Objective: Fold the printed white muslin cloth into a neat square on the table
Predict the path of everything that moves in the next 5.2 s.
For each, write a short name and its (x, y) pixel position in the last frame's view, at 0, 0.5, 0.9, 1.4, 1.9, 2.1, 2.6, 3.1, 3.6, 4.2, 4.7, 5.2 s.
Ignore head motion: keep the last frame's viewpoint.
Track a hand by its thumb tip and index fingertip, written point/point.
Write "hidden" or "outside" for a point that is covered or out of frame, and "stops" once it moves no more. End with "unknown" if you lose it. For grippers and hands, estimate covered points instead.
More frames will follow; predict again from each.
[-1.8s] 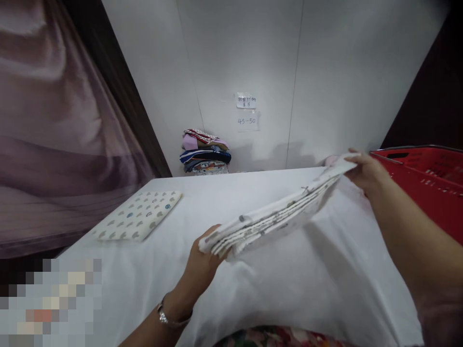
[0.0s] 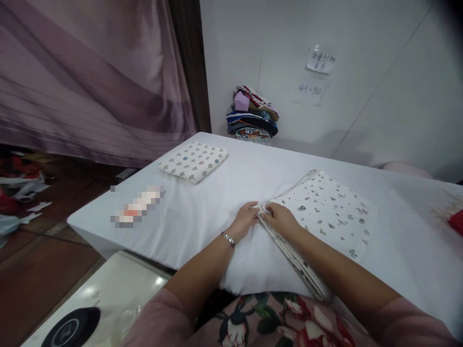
white muslin cloth with small plant prints: (322, 222) (324, 223) (320, 222) (321, 221) (319, 219) (312, 221) (306, 219) stops
right hand: (263, 214)/(266, 213) (269, 209)/(270, 213) (263, 212)/(262, 214) (262, 218)/(257, 217) (270, 221)/(261, 222) (296, 193)/(289, 192) (321, 175)/(319, 173) (320, 173)/(318, 173) (319, 175)/(315, 173) (318, 173)/(317, 173) (318, 176)/(316, 175) (319, 166)/(319, 166)

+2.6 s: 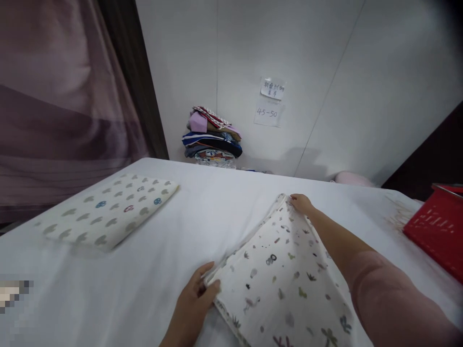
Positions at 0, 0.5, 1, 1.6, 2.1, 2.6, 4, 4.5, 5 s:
white muslin cloth with small plant prints: (285, 272) (282, 271) (282, 271) (282, 271) (281, 270) (283, 269) (281, 269) (285, 272) (287, 281)
right hand: (291, 201)/(289, 198) (291, 199)/(288, 198) (290, 201)/(286, 198) (288, 200)/(287, 199) (289, 202)/(286, 201) (288, 192)/(288, 191) (287, 198)/(287, 194) (276, 206)/(278, 202) (258, 229)/(263, 217)

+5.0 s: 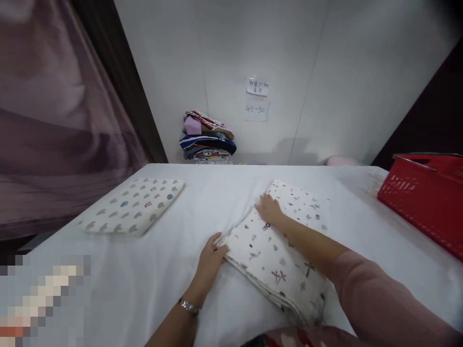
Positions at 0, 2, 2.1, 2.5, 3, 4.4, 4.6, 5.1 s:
white muslin cloth with small plant prints: (281, 241) (275, 236) (275, 235) (284, 232) (277, 130) (260, 224) stops
left hand: (228, 246)/(222, 234) (224, 245)/(216, 235) (223, 244)/(216, 234) (225, 241)/(216, 229) (178, 126)/(174, 105) (256, 260)/(257, 252) (259, 257)/(260, 249) (253, 254)/(256, 247)
right hand: (255, 208)/(259, 199) (277, 188)/(278, 181) (277, 186)/(279, 180) (296, 169)/(295, 169) (346, 113)/(350, 107) (325, 251)/(317, 245) (325, 247)/(316, 242) (330, 246)/(319, 243)

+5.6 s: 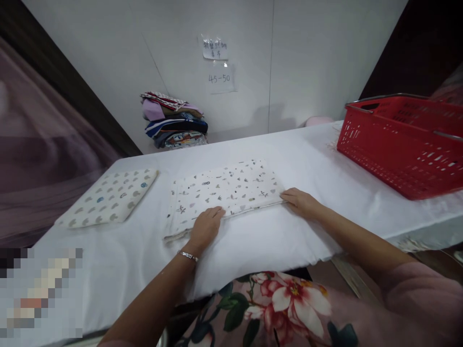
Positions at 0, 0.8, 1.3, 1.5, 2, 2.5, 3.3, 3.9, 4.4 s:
left hand: (218, 219)/(226, 213) (235, 213)/(238, 206) (265, 205)/(266, 201) (262, 203)/(264, 201) (262, 204)/(263, 203) (274, 202)/(274, 193) (275, 199)/(283, 194) (276, 201)/(283, 197) (250, 209)/(256, 203)
right hand: (287, 203)/(277, 199) (286, 194)/(279, 192) (285, 191)/(278, 189) (286, 194)/(281, 190) (291, 198)/(292, 199) (284, 200)/(288, 203) (287, 197)/(290, 198) (286, 193)/(288, 194) (287, 198)/(288, 194)

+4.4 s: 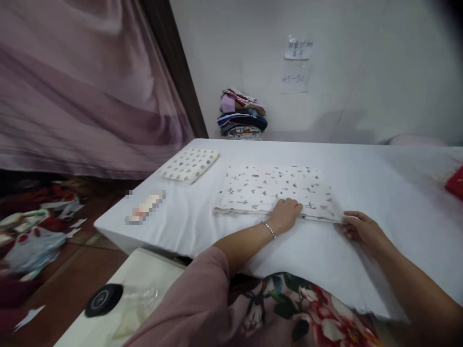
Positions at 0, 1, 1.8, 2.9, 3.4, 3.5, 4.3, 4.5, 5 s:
white muslin cloth with small plant prints: (276, 190) (278, 191) (269, 184) (273, 185) (271, 182) (270, 179) (267, 167) (268, 167) (268, 173)
left hand: (292, 212)/(300, 209) (228, 217)/(234, 205) (263, 211)/(269, 201) (226, 206)/(233, 194) (218, 191)/(225, 184) (219, 176)/(226, 170) (231, 120)/(232, 118) (231, 121)/(234, 117) (222, 145)/(228, 140)

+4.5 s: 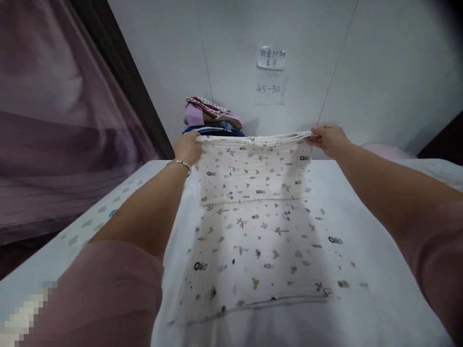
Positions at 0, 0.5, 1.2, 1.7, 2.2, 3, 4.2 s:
white muslin cloth with small plant prints: (257, 207) (264, 240) (271, 248) (271, 250) (270, 249) (270, 250) (281, 259)
left hand: (197, 145)/(201, 138) (178, 194)/(189, 182) (181, 295)/(194, 276) (180, 310)/(193, 290) (216, 302)/(231, 281) (247, 302)/(257, 289) (175, 324)/(185, 290)
right hand: (310, 131)/(314, 130) (354, 170)/(359, 172) (376, 285)/(380, 285) (377, 294)/(378, 295) (372, 291)/(367, 289) (378, 294)/(367, 287) (293, 335)/(278, 297)

